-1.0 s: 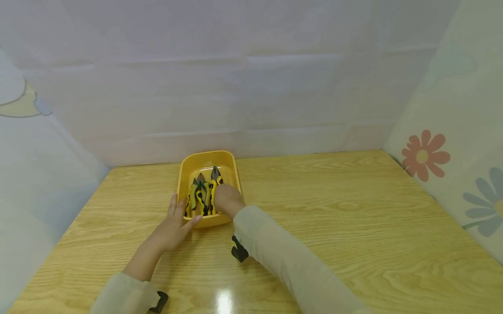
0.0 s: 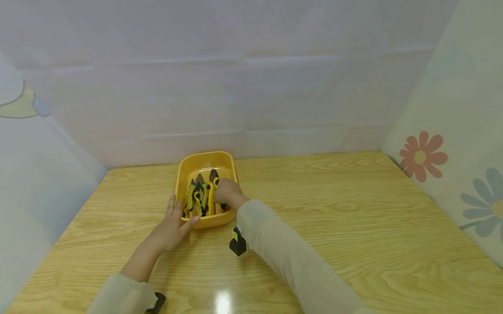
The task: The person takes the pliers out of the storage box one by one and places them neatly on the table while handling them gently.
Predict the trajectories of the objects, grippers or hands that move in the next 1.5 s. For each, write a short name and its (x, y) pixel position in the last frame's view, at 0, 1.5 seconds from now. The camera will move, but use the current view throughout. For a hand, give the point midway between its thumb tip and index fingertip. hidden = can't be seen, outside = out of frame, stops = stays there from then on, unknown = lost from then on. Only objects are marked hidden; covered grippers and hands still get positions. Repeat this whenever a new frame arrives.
right hand: (223, 198) (231, 191)

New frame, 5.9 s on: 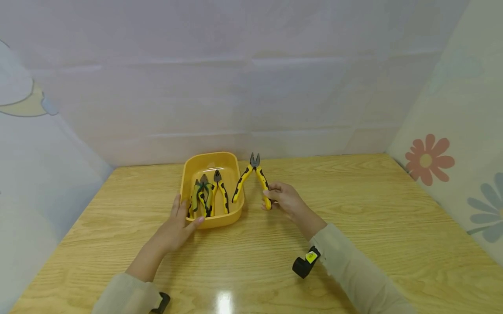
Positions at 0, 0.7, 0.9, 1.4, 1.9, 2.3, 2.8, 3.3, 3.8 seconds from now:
yellow and black cutting pliers: (254, 173) (262, 178) (263, 178) (262, 184) (261, 189) (261, 190) stops
right hand: (269, 192) (277, 198) (277, 198) (278, 203) (276, 206) (275, 206) stops

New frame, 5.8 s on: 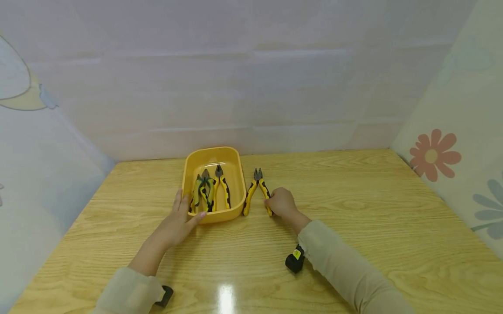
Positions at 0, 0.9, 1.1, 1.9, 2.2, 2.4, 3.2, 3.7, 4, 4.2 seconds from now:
right hand: (272, 205) (272, 205) (272, 204) (271, 198) (267, 196) (264, 192) (254, 191) (249, 191) (243, 191) (239, 191)

